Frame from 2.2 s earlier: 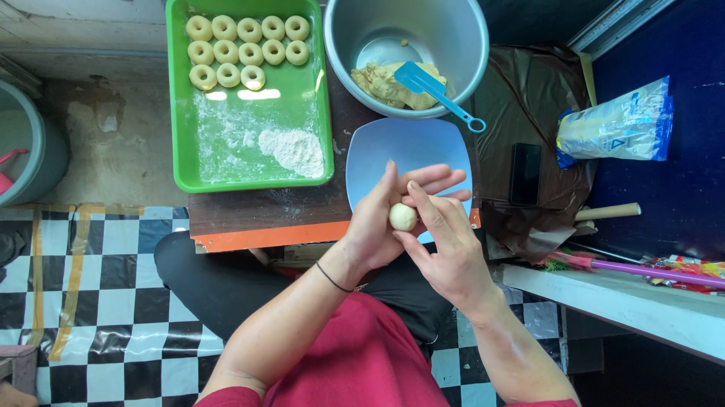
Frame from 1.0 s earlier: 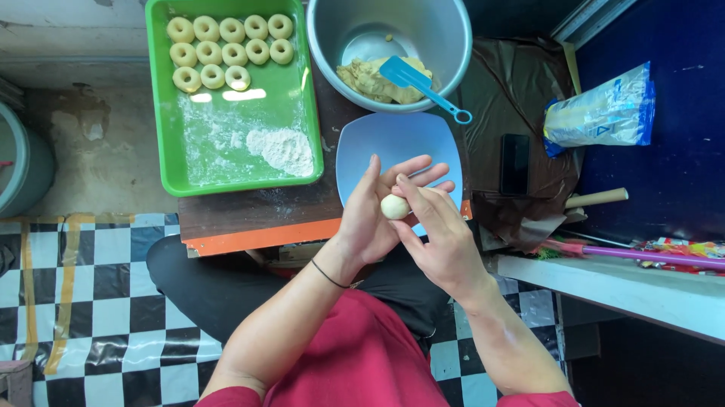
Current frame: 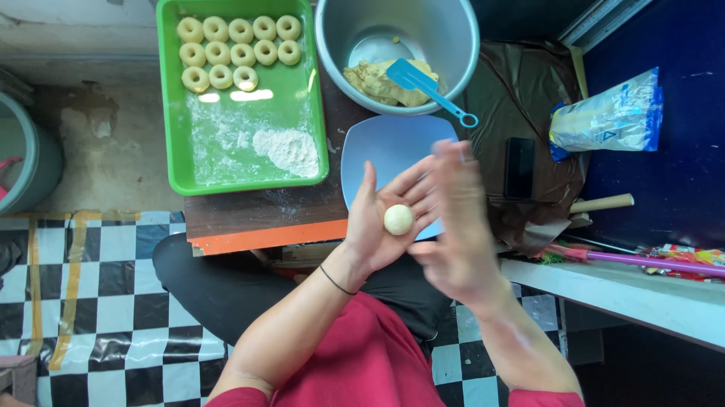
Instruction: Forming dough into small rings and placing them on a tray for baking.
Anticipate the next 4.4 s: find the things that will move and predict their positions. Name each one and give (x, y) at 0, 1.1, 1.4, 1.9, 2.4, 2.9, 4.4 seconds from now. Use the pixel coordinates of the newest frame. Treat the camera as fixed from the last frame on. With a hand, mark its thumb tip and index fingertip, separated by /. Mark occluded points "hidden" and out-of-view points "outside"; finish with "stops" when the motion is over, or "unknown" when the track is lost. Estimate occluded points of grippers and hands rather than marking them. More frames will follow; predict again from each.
small pale dough piece: (398, 219) (401, 221) (390, 219) (401, 230) (408, 213) (388, 214) (378, 204)
left hand: (363, 161)/(429, 157) (361, 159)/(422, 149) (364, 159)/(425, 156) (382, 169)/(443, 153) (383, 180)/(416, 178) (386, 219)/(388, 202) (374, 206)/(375, 200)
right hand: (405, 252)/(433, 158) (413, 215)/(397, 200) (543, 246)/(541, 181) (398, 230)/(431, 162) (400, 225)/(410, 200) (388, 223)/(391, 209) (422, 209)/(400, 192)

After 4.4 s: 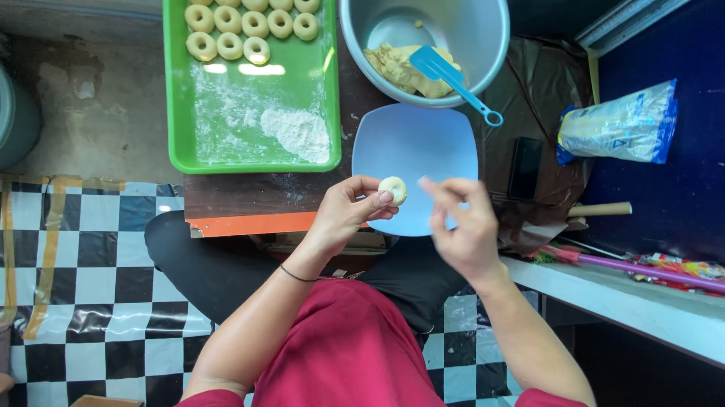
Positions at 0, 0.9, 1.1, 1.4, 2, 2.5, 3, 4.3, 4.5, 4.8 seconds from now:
small pale dough piece: (392, 191) (415, 204) (414, 208) (413, 207) (403, 210) (411, 206) stops
left hand: (389, 193)/(388, 187) (393, 194)/(397, 188) (394, 191)/(401, 187) (410, 213)/(408, 196) (406, 215)/(402, 217) (400, 201)/(409, 211) (396, 198)/(407, 211) (394, 196)/(408, 206) (394, 195)/(410, 211) (397, 192)/(411, 205)
right hand: (441, 199)/(420, 180) (410, 206)/(411, 205) (410, 207)/(411, 212) (409, 217)/(409, 212) (407, 210)/(411, 198) (414, 211)/(417, 193) (414, 210)/(426, 185) (412, 211)/(409, 197) (416, 210)/(417, 195) (420, 206)/(424, 184)

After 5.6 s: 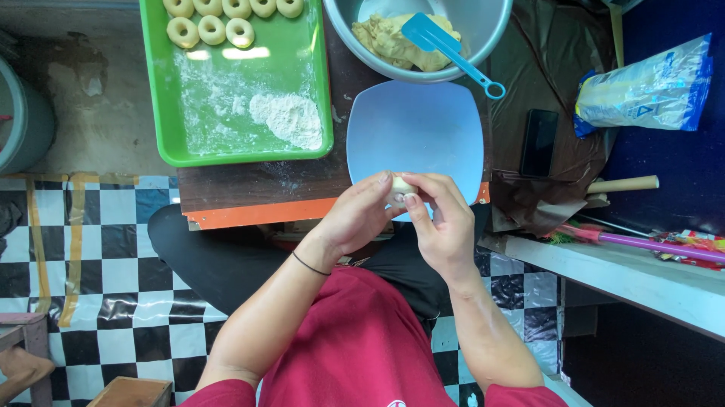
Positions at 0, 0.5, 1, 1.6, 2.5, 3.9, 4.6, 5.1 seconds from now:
small pale dough piece: (400, 190) (399, 192) (405, 196) (400, 196) (397, 190) (373, 175) (405, 191) (403, 191)
left hand: (388, 173)/(407, 183) (386, 174)/(400, 190) (388, 179)/(403, 194) (388, 173)/(404, 188) (381, 167)/(402, 182) (355, 141)/(392, 152) (402, 194)/(404, 195) (386, 181)/(405, 191)

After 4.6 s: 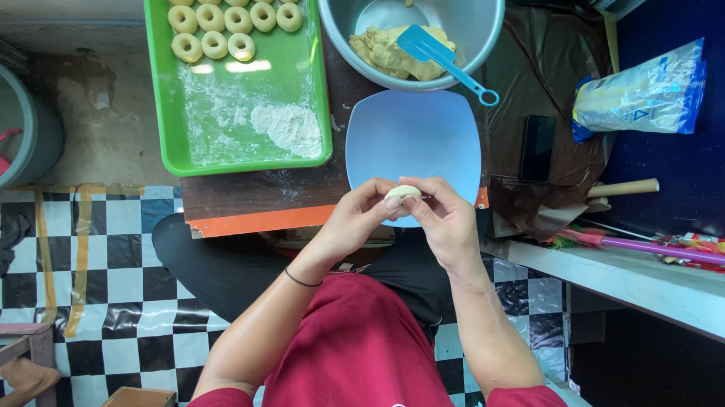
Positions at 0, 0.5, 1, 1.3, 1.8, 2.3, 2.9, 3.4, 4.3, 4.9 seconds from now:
small pale dough piece: (403, 196) (401, 196) (394, 191) (397, 195) (400, 195) (396, 195) (397, 195) (395, 192) (377, 191) (384, 200)
left hand: (400, 199)/(402, 200) (385, 186)/(403, 196) (378, 177)/(397, 183) (380, 178)/(402, 189) (383, 183)/(402, 192) (379, 176)/(401, 185) (373, 177)/(397, 192) (378, 176)/(403, 185) (367, 157)/(400, 168) (407, 196)/(414, 195)
right hand: (403, 196)/(402, 181) (407, 192)/(408, 167) (400, 198)/(402, 172) (403, 193)/(406, 170) (405, 194)/(407, 174) (403, 198)/(404, 176) (408, 198)/(411, 173) (403, 199)/(406, 174) (388, 211)/(381, 192) (380, 229)/(374, 232)

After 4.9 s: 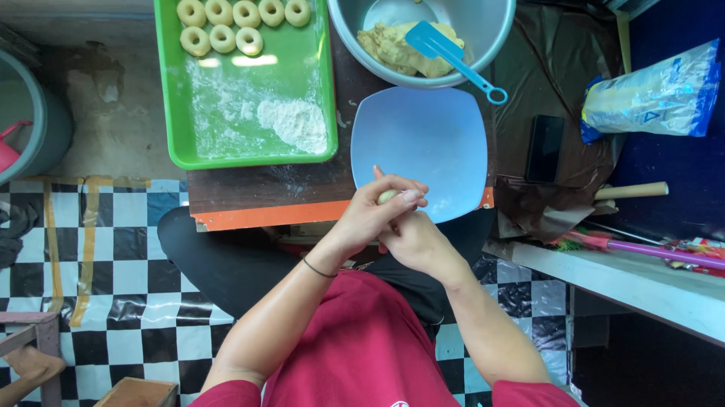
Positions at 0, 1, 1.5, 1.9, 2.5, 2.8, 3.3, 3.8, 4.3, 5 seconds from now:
small pale dough piece: (389, 198) (392, 209) (399, 193) (399, 201) (382, 197) (419, 181) (483, 153) (424, 158) (516, 154) (422, 210)
left hand: (412, 194)/(419, 193) (403, 229)/(412, 208) (388, 183)/(404, 170) (396, 200)/(396, 176) (372, 161)/(406, 176) (386, 168)/(403, 180) (358, 174)/(366, 168) (358, 180)/(348, 167) (361, 183)/(355, 170) (362, 183)/(357, 171)
right hand: (384, 227)/(378, 229) (404, 242)/(395, 239) (398, 201)/(402, 189) (407, 196)/(403, 184) (385, 222)/(382, 198) (388, 239)/(376, 192) (455, 164)/(472, 141) (417, 177)/(424, 160) (485, 164)/(501, 156) (414, 220)/(427, 197)

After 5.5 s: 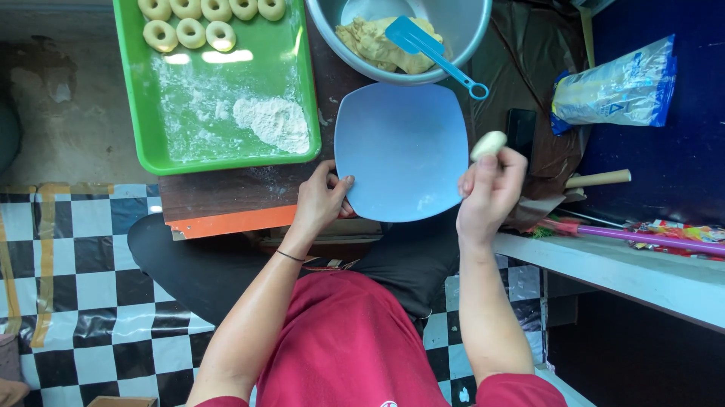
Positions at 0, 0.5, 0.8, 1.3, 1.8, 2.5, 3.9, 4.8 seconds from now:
small pale dough piece: (488, 146) (403, 144) (458, 129) (399, 151) (509, 143) (448, 141) (401, 145) hidden
left hand: (352, 181)/(344, 169) (353, 183)/(345, 170) (351, 182)/(343, 170) (351, 182)/(344, 172) (351, 181)/(343, 170) (349, 180)/(342, 170) (347, 180)/(340, 168) (399, 163)/(392, 149)
right hand: (491, 157)/(488, 153) (394, 167)/(401, 149) (466, 137)/(467, 134) (396, 168)/(405, 156) (498, 155)/(511, 142) (459, 155)/(460, 147) (428, 161)/(430, 173) (570, 351)/(559, 317)

